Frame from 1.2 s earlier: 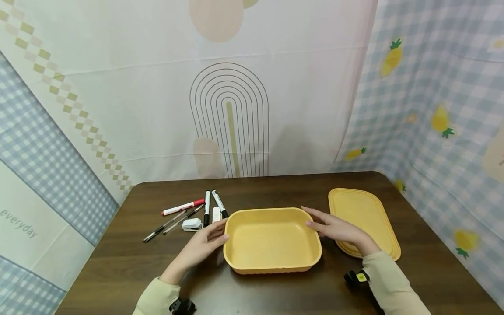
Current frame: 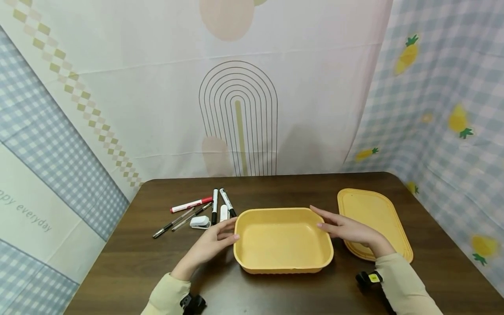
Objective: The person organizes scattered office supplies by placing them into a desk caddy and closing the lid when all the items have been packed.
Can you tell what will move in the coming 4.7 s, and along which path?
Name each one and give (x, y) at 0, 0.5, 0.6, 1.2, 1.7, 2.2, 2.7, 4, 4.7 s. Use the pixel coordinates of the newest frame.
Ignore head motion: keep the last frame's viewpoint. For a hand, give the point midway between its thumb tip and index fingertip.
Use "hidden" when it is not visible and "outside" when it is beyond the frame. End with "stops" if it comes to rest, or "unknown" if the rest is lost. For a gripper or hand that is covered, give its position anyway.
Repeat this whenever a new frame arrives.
left hand: (241, 227) (241, 227) (239, 226) (218, 209) (208, 207) (204, 211) (205, 216) (206, 223) (206, 223)
right hand: (316, 215) (316, 221) (318, 222) (324, 230) stops

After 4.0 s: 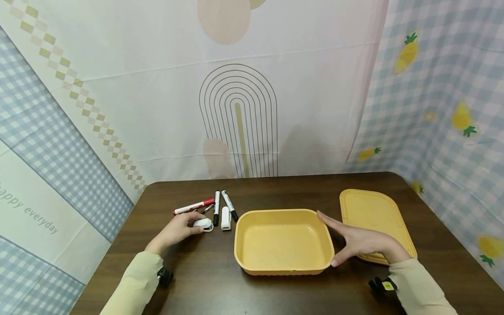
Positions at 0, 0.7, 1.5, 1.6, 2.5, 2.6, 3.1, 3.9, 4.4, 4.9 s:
small white stapler: (203, 225) (204, 225) (196, 208) (196, 206) (216, 188) (221, 187) (239, 180) (264, 179) (284, 185) (295, 198)
left hand: (207, 225) (207, 225) (200, 209) (199, 207) (220, 190) (225, 188) (243, 181) (269, 180) (288, 186) (300, 199)

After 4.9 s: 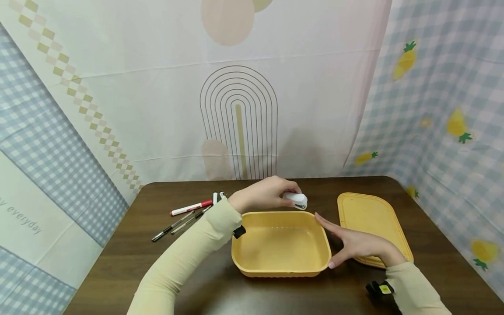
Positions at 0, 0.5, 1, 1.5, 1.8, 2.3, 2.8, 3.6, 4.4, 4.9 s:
small white stapler: (295, 200) (302, 214) (302, 220) (300, 227) (300, 230) stops
left hand: (299, 201) (304, 215) (304, 221) (304, 227) (304, 230) (302, 231) (304, 233) (305, 233) (304, 221) (291, 206)

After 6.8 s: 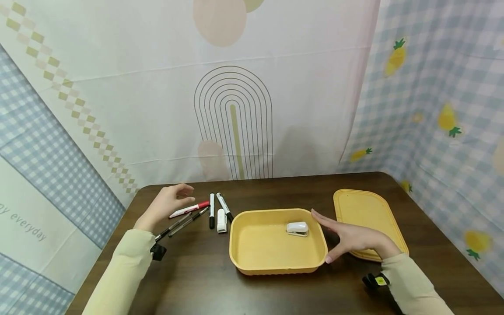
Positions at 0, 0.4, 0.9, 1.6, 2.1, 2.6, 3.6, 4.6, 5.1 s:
left hand: (196, 195) (192, 205) (187, 216) (186, 222) stops

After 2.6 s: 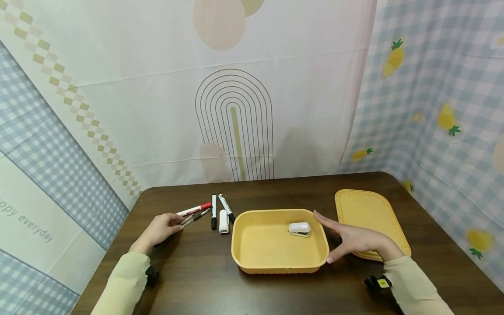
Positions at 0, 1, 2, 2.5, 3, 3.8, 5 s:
clear pen with black cap: (175, 229) (175, 228) (175, 229) (175, 228) (169, 219) (165, 210) (176, 198)
left hand: (186, 224) (185, 226) (185, 227) (185, 225) (181, 213) (175, 204) (187, 193)

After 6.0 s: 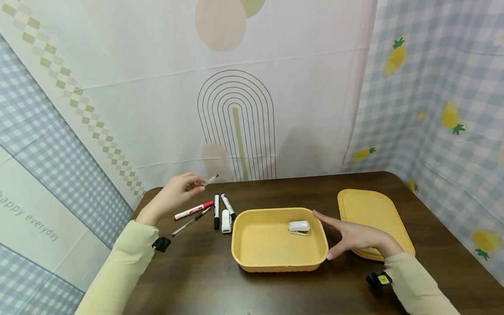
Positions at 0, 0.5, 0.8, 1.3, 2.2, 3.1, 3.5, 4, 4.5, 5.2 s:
clear pen with black cap: (197, 189) (212, 185) (221, 185) (237, 190) (253, 197) (267, 211) (271, 218) (276, 230) (280, 237) (283, 244)
left hand: (208, 186) (222, 184) (232, 183) (248, 188) (264, 194) (278, 207) (282, 215) (288, 230) (292, 238) (296, 244)

